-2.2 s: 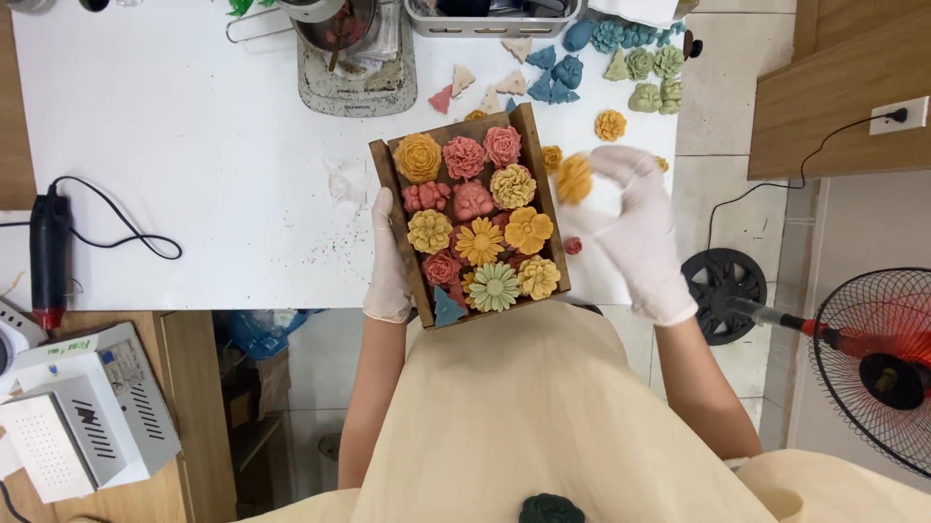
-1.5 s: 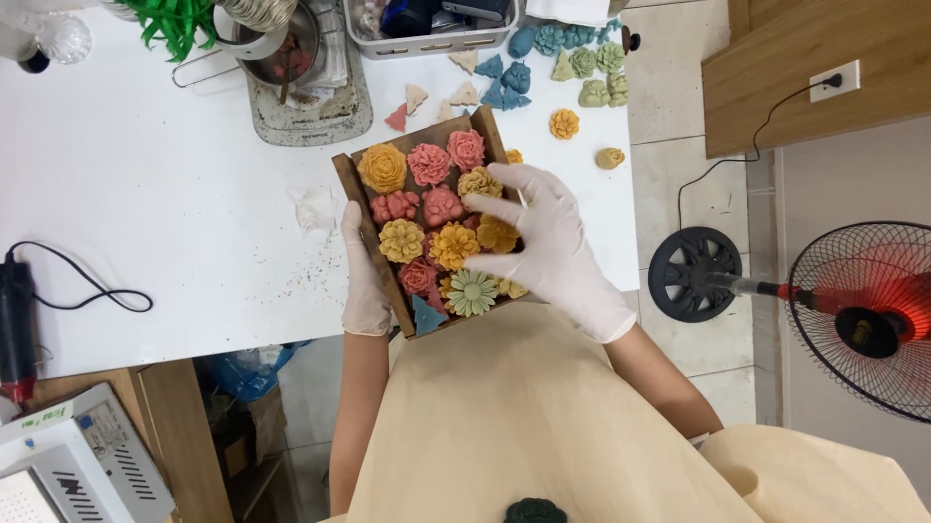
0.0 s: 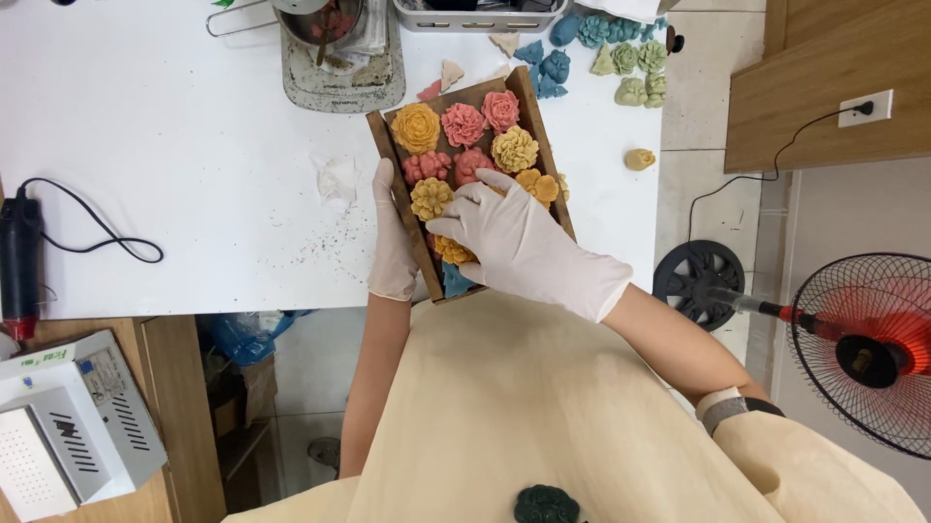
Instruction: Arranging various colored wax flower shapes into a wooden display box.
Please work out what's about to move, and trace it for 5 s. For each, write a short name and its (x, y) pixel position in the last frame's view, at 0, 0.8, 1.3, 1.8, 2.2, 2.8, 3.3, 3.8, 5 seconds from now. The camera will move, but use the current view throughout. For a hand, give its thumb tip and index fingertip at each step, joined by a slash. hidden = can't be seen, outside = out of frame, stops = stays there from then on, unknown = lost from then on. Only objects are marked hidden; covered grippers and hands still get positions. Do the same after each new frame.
wooden display box: (468, 186) (405, 206) (408, 194) (432, 179) (435, 182) (430, 196) (376, 240) (348, 274) (434, 329)
orange ruffled wax flower: hidden (415, 229) (424, 213) (447, 194) (430, 213) (407, 239) (390, 259) (359, 300) (448, 345)
orange layered wax flower: (452, 245) (395, 267) (401, 253) hidden hidden hidden hidden hidden hidden
orange wax rose: (544, 142) (544, 142) (545, 121) (433, 243) (429, 243) (426, 253) (368, 294) (345, 340) (438, 382)
left hand: (382, 166)/(429, 156) (310, 199)/(348, 178) (312, 184)/(350, 168) (344, 167)/(392, 150) (347, 174)/(396, 158) (344, 184)/(399, 166) (283, 234)/(319, 210) (254, 292)/(286, 253) (356, 335)/(383, 307)
right hand: (463, 271)/(432, 223) (565, 162)/(568, 109) (543, 137)/(547, 97) (457, 270)/(416, 233) (445, 266)/(410, 219) (449, 276)/(420, 211) (664, 141)/(690, 114) (619, 173)/(631, 151) (502, 250)/(499, 203)

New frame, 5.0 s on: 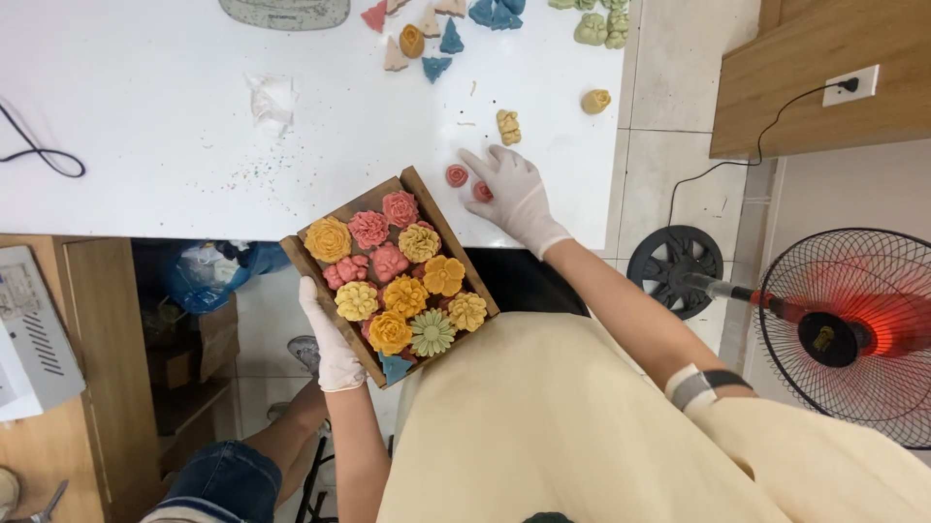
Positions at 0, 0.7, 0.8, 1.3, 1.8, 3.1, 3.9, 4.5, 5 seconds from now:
wooden display box: (390, 279) (394, 288) (394, 285) (380, 288) (370, 301) (369, 297) (377, 302) (374, 308) (405, 295)
orange ruffled wax flower: (404, 296) (412, 301) (412, 297) (399, 299) (390, 312) (383, 311) (394, 315) (393, 317) (421, 306)
orange wax rose: (388, 333) (401, 337) (401, 332) (392, 338) (385, 353) (379, 350) (388, 355) (390, 356) (417, 341)
pink wax tulip bud: (483, 190) (471, 179) (474, 175) (500, 104) (540, 107) (543, 96) stops
small pink wax bud: hidden (504, 230) (505, 228) (487, 250) (487, 250) (564, 162) (574, 131) (562, 143) (562, 143)
pink wax tulip bud: (457, 176) (457, 176) (457, 176) (457, 176) (457, 176) (457, 176) (457, 176) (424, 182) (521, 133)
left hand: (304, 279)/(338, 253) (305, 293)/(344, 265) (306, 293)/(345, 266) (294, 309)/(326, 276) (285, 329)/(317, 292) (284, 330)/(312, 289) (293, 335)/(318, 297) (293, 342)/(317, 304) (329, 315)/(359, 286)
right hand: (468, 202)/(469, 149) (472, 178)/(473, 154) (471, 180)/(473, 152) (499, 113)/(500, 96) (538, 123)/(542, 102) (551, 171)/(555, 153) (560, 138)/(579, 117) (440, 201)/(420, 168) (531, 139)/(529, 117)

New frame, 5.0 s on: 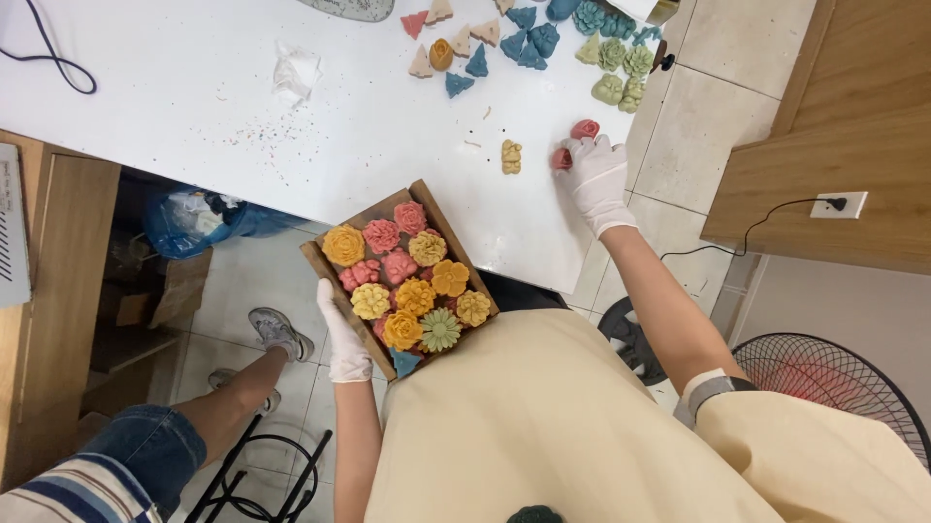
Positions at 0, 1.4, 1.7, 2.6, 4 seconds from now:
wooden display box: (402, 282) (452, 245) (449, 241) (441, 238) (443, 229)
orange ruffled wax flower: (415, 296) (463, 254) (458, 254) (451, 252) (450, 242)
orange wax rose: (402, 330) (448, 280) (445, 282) (441, 280) (440, 270)
left hand: (323, 281)/(358, 261) (386, 229)/(380, 208) (387, 234)/(377, 216) (370, 243)/(359, 234) (355, 322)/(354, 324)
right hand: (561, 168)/(565, 147) (508, 221)/(503, 206) (503, 218)/(500, 202) (483, 159)/(482, 153) outside

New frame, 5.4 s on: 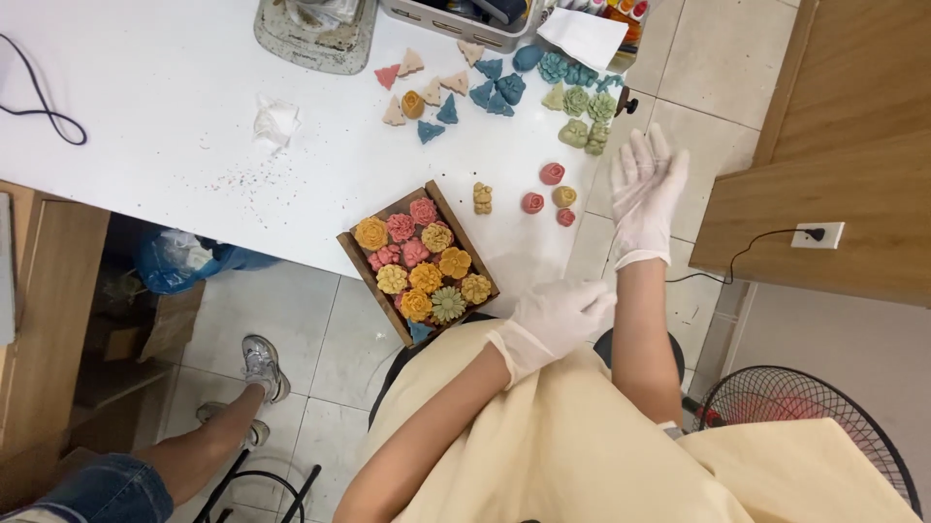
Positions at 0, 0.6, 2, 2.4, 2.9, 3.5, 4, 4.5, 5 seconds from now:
light green wax figure: (596, 138) hidden (373, 226) (364, 219) (369, 228) (380, 236) (382, 241) (369, 249) (369, 249)
left hand: (605, 293)/(594, 299) (267, 338)/(284, 337) (376, 262)/(344, 223) (349, 216)/(365, 217) (358, 228)/(374, 231) (372, 233)/(375, 234) (373, 237)/(378, 256) (343, 255)/(352, 268) (294, 307)/(308, 302)
right hand: (687, 156)/(663, 125) (543, 142)/(553, 121) (362, 203)/(355, 208) (378, 226)/(390, 222) (381, 240)/(362, 217) (398, 243)/(380, 223) (400, 235)/(379, 226) (461, 156)/(455, 148) (547, 133)/(569, 135)

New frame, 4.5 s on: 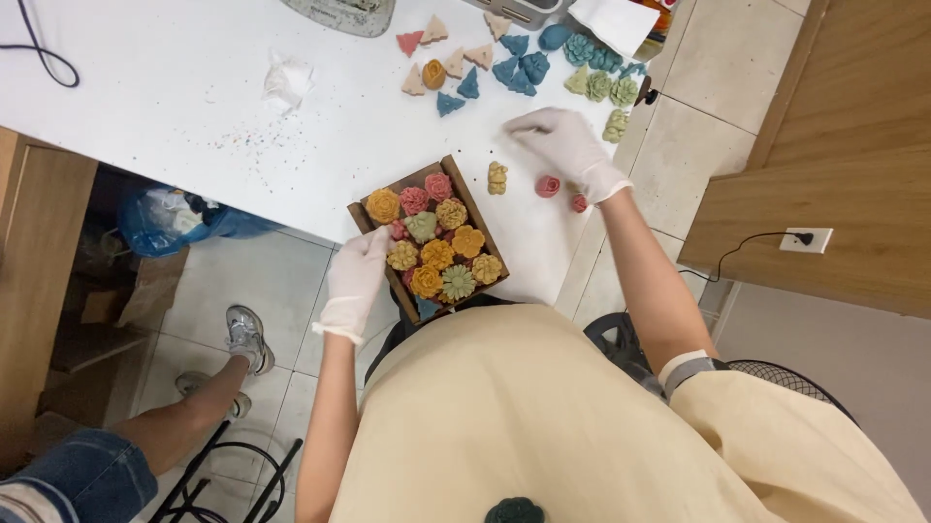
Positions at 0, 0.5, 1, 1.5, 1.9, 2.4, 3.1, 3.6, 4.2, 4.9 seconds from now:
light green wax bear: (615, 126) (614, 116) (554, 137) (367, 224) stops
green wax succulent flower: (623, 92) (623, 92) (623, 92) (623, 92) (623, 92) (628, 90) (635, 87) (426, 226) (389, 238) (389, 244)
left hand: (385, 231)/(389, 245) (326, 280)/(339, 275) (343, 279)/(350, 268) (362, 246)/(355, 230) (366, 235)/(355, 217) (358, 251)/(349, 234) (350, 272)/(338, 256) (372, 260)/(367, 244) (377, 262)/(369, 245) (353, 290)/(343, 276)
right hand: (517, 138)/(509, 129) (594, 119)/(613, 122) (554, 136)/(566, 116) (387, 223)/(360, 201) (387, 220)/(359, 204) (595, 110)/(597, 87) (617, 90)/(638, 79) (433, 242)/(422, 200) (404, 253)/(385, 209) (580, 93)/(618, 52)

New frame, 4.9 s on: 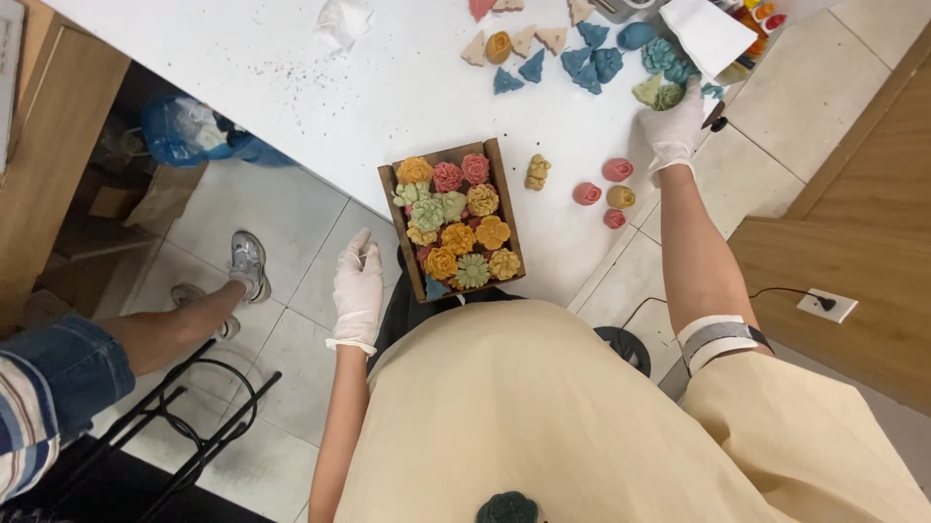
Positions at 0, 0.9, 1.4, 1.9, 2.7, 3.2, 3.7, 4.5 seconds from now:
green wax rosette flower: (669, 96) (484, 207) (481, 207) stops
light green triangular wax piece: (646, 90) (646, 90) (646, 90) (642, 82) (678, 85) (499, 241) (494, 234) (489, 257)
left hand: (373, 248)/(366, 231) (377, 240)/(372, 223) (373, 250)/(368, 233) (357, 257)/(350, 242) (376, 252)/(372, 238) (386, 242)/(385, 227) (381, 237)/(383, 222) (372, 257)/(368, 245)
right hand: (643, 106)/(692, 74) (492, 224)/(473, 193) (489, 228)/(467, 183) (640, 88)/(662, 68) (667, 87)/(674, 81) (490, 256)/(498, 230) (487, 249)/(494, 221) (716, 115)/(726, 85)

